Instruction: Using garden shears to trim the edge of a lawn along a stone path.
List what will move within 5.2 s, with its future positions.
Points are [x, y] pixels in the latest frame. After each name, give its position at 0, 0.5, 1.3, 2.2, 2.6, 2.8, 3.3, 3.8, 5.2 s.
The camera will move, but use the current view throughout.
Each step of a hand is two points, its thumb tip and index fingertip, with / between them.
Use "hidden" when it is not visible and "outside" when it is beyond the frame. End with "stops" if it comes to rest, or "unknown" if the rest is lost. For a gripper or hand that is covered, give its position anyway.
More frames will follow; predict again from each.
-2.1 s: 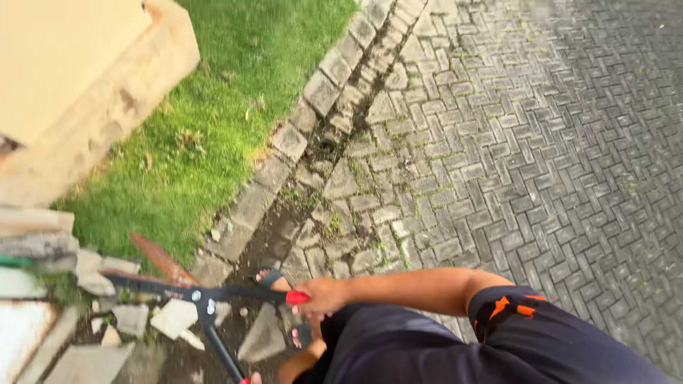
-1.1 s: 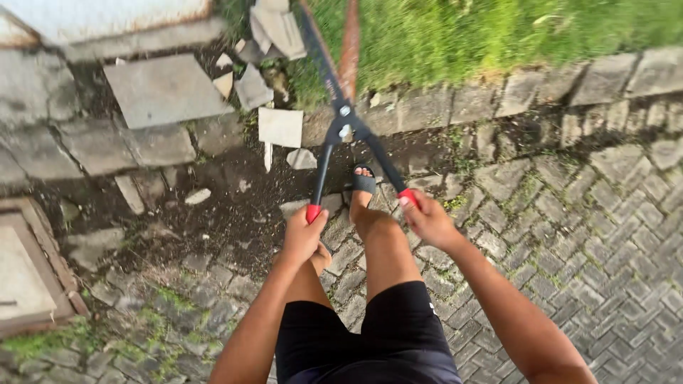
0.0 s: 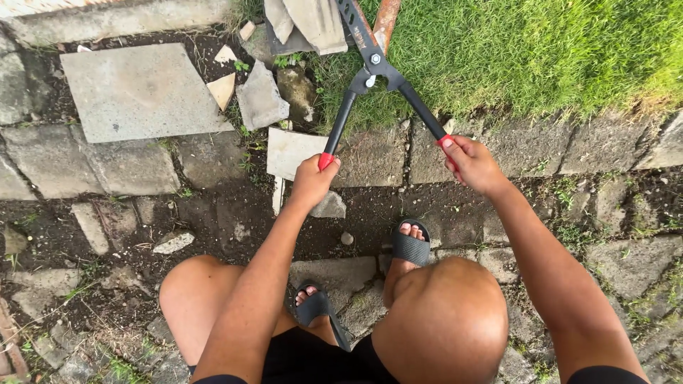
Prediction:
garden shears with red and black handles: [375, 69] [380, 61] [403, 36] outside outside outside outside outside outside
left hand: [339, 160]/[334, 172] [361, 161]/[356, 173] [361, 137]/[353, 148] [381, 83]/[373, 97] [398, 80]/[394, 96] [404, 81]/[399, 99] [388, 79]/[379, 95] [384, 84]/[376, 101] [389, 95]/[382, 107]
right hand: [446, 141]/[437, 149] [427, 149]/[418, 154] [454, 129]/[444, 133] [477, 70]/[461, 81] [451, 72]/[438, 83] [455, 72]/[442, 83] [459, 69]/[444, 80] [448, 77]/[435, 86] [483, 93]/[468, 100]

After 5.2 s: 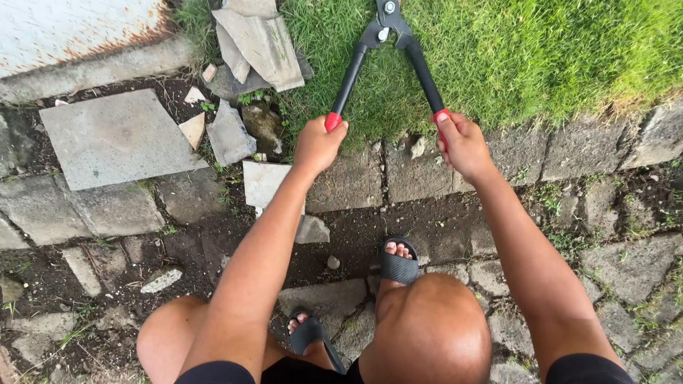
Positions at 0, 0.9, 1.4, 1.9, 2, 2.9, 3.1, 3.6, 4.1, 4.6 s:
garden shears with red and black handles: [387, 22] [389, 11] [382, 16] [347, 39] [343, 43] [338, 17] [348, 22] [338, 64] [332, 40] [333, 44]
left hand: [349, 128]/[344, 140] [374, 110]/[370, 126] [366, 121]/[362, 131] [343, 153]/[337, 166] [341, 155]/[335, 166] [332, 128]/[328, 140] [349, 128]/[344, 143] [334, 166]/[332, 177] [346, 146]/[343, 157] [339, 150]/[337, 161]
right hand: [438, 119]/[427, 126] [422, 102]/[410, 113] [418, 110]/[408, 120] [418, 123]/[409, 133] [414, 123]/[411, 140] [397, 102]/[398, 120] [389, 112]/[386, 124] [411, 136]/[407, 146] [383, 127]/[380, 135] [382, 136]/[376, 142]

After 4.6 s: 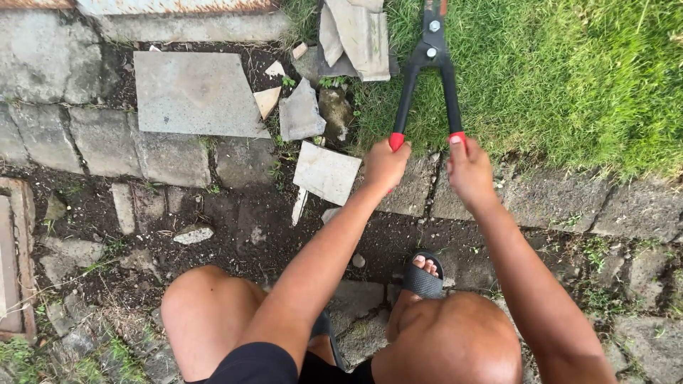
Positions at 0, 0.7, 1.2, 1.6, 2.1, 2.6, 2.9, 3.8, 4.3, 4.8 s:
garden shears with red and black handles: [432, 43] [329, 73] [345, 43] [332, 38] [332, 15] [339, 105] [329, 79] [332, 67] [405, 135] [410, 113]
left hand: [405, 147]/[400, 157] [315, 177]/[313, 186] [341, 149]/[340, 160] [319, 146]/[315, 157] [329, 130]/[327, 140] [320, 201]/[318, 209] [316, 175]/[313, 184] [345, 176]/[345, 183] [363, 221]/[357, 227] [373, 203]/[369, 210]
right hand: [456, 141]/[445, 146] [399, 155]/[400, 172] [380, 140]/[380, 149] [385, 135]/[382, 140] [375, 117]/[373, 125] [403, 185]/[401, 189] [392, 160]/[393, 167] [377, 170]/[379, 169] [453, 224]/[447, 226] [468, 199]/[460, 199]

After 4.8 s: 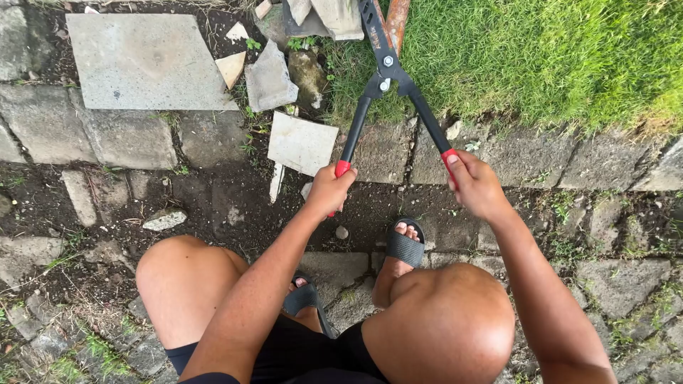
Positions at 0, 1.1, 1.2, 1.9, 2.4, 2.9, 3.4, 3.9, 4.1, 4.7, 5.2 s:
garden shears with red and black handles: [387, 74] [387, 51] [395, 42] [393, 29] [415, 52] [415, 33] [413, 78] [402, 86] [392, 117] [420, 114] [440, 116]
left hand: [355, 171]/[351, 179] [365, 157]/[362, 163] [369, 149]/[365, 154] [383, 136]/[382, 141] [365, 149]/[359, 155] [391, 140]/[387, 146] [364, 166]/[359, 174] [369, 184]/[366, 190] [352, 200]/[349, 203] [397, 210]/[393, 216] [447, 207]/[447, 220]
right hand: [450, 159]/[441, 161] [443, 139]/[437, 150] [449, 133]/[441, 140] [430, 122]/[426, 128] [458, 146]/[446, 145] [437, 132]/[430, 137] [457, 164]/[450, 169] [437, 180]/[428, 185] [437, 198]/[430, 198] [442, 211]/[435, 208] [498, 218]/[497, 215]

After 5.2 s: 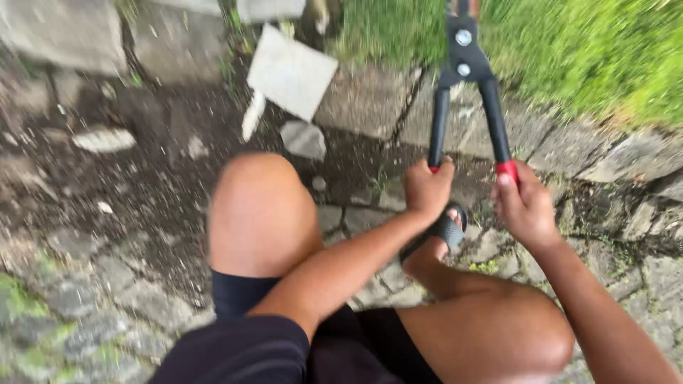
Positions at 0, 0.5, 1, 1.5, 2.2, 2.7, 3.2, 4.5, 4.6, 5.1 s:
garden shears with red and black handles: [463, 58] [412, 94] [408, 113] [405, 104] [397, 91] [400, 94] [418, 115] [406, 86] [408, 87] [407, 80]
left hand: [446, 158]/[443, 172] [438, 183]/[438, 194] [412, 184]/[410, 192] [408, 171]/[410, 178] [413, 158]/[415, 167] [414, 165]/[416, 176] [419, 178]/[420, 187] [411, 158]/[412, 168] [410, 156]/[410, 166] [418, 149]/[420, 159]
right hand: [500, 173]/[496, 171] [492, 177]/[483, 174] [486, 164]/[484, 164] [483, 152]/[479, 149] [466, 149]/[462, 148] [470, 156]/[462, 155] [495, 164]/[492, 155] [488, 135]/[483, 133] [487, 133]/[482, 132] [460, 145]/[458, 147]

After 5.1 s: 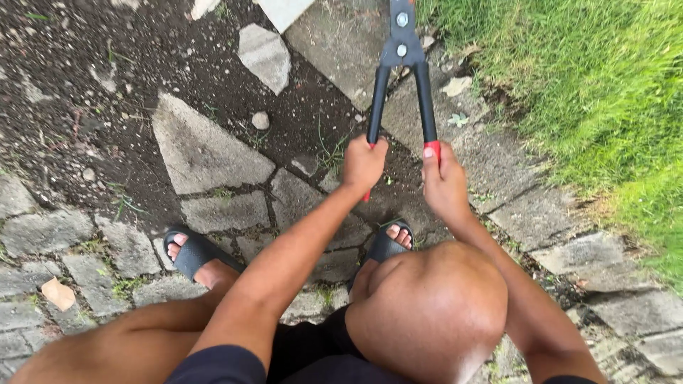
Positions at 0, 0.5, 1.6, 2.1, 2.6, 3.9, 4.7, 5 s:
garden shears with red and black handles: [402, 39] [420, 57] [459, 34] [461, 26] [434, 97] [481, 77] [482, 72] [474, 62]
left hand: [382, 136]/[379, 150] [363, 143]/[354, 154] [382, 130]/[371, 141] [399, 124]/[389, 129] [401, 186]/[392, 198] [503, 157]/[499, 167] [521, 162]/[521, 176] [489, 161]/[487, 167]
right hand: [428, 146]/[425, 151] [456, 165]/[447, 166] [473, 164]/[461, 164] [447, 148]/[437, 149] [484, 205]/[476, 201] [564, 167]/[580, 149] [567, 176]/[583, 151] [586, 169]/[601, 148]

